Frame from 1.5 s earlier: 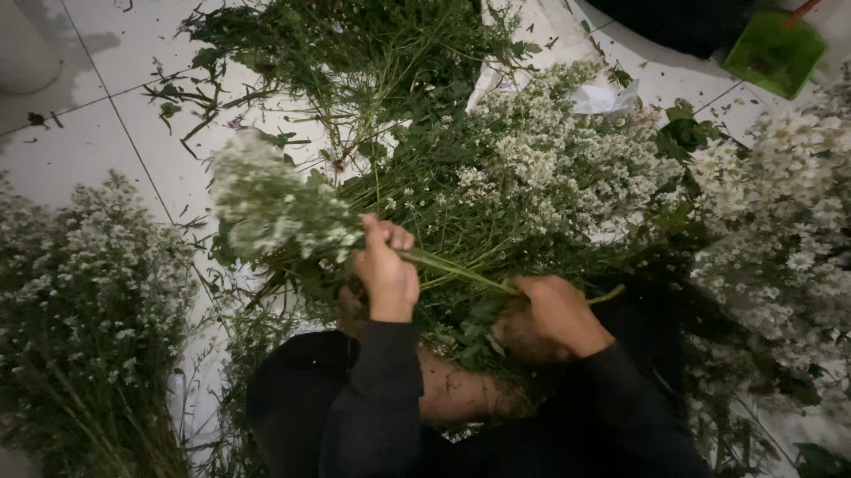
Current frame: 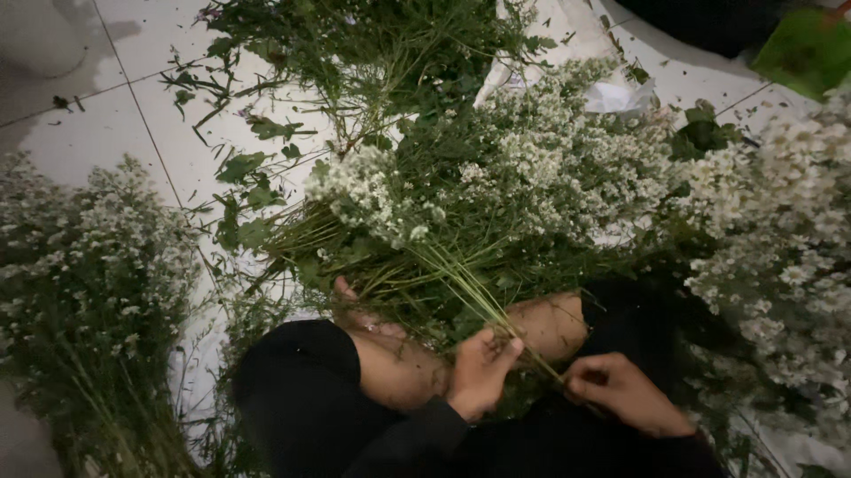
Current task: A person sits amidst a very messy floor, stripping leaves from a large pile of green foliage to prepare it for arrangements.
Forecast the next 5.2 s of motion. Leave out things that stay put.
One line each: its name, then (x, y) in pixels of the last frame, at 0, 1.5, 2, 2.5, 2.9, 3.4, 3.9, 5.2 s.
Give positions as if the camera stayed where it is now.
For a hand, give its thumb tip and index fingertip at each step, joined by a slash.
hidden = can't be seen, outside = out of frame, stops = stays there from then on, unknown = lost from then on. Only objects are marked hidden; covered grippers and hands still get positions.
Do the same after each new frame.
white flower sprig with long green stem: (415, 246) (84, 275) (114, 277) (158, 281) hidden hidden hidden hidden
white flower sprig with long green stem: hidden hidden (601, 199) (555, 171) (444, 188) (387, 183) (374, 200) (317, 242)
left hand: (518, 343)/(522, 334) (106, 459)/(120, 477) unknown
right hand: (566, 380)/(566, 393) (457, 257)/(474, 259) (501, 261)/(495, 252) (570, 231)/(541, 236) (508, 283)/(489, 285) (476, 251)/(486, 247) (466, 274)/(451, 277) (545, 354)/(535, 350)

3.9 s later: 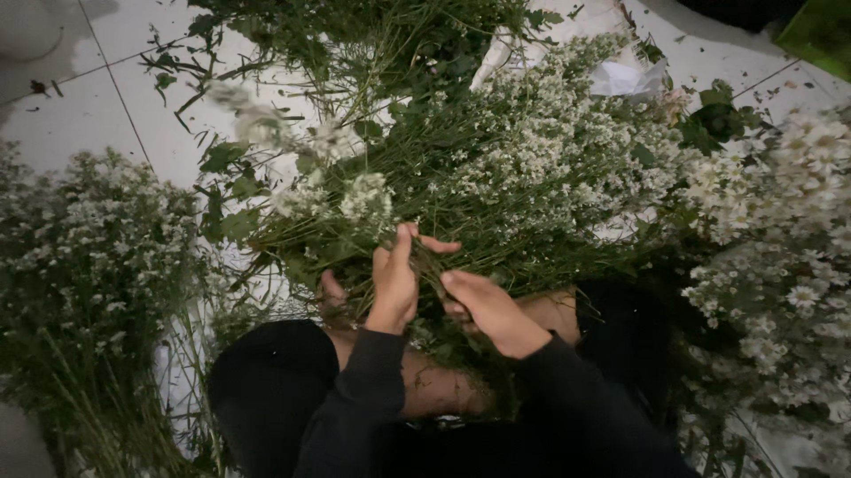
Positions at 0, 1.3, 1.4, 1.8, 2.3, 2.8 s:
white flower sprig with long green stem: (352, 199) (289, 247) (284, 245) (204, 262) (334, 255) (299, 270)
left hand: (395, 228)/(416, 240) (309, 232)/(320, 238) (314, 233)/(327, 240) (232, 250)/(243, 258) (441, 272)/(424, 215) (450, 272)/(431, 252)
right hand: (450, 278)/(437, 279) (532, 362)/(522, 358) (531, 351)/(539, 339) (589, 356)/(595, 359) (497, 293)/(499, 254) (462, 276)/(452, 261)

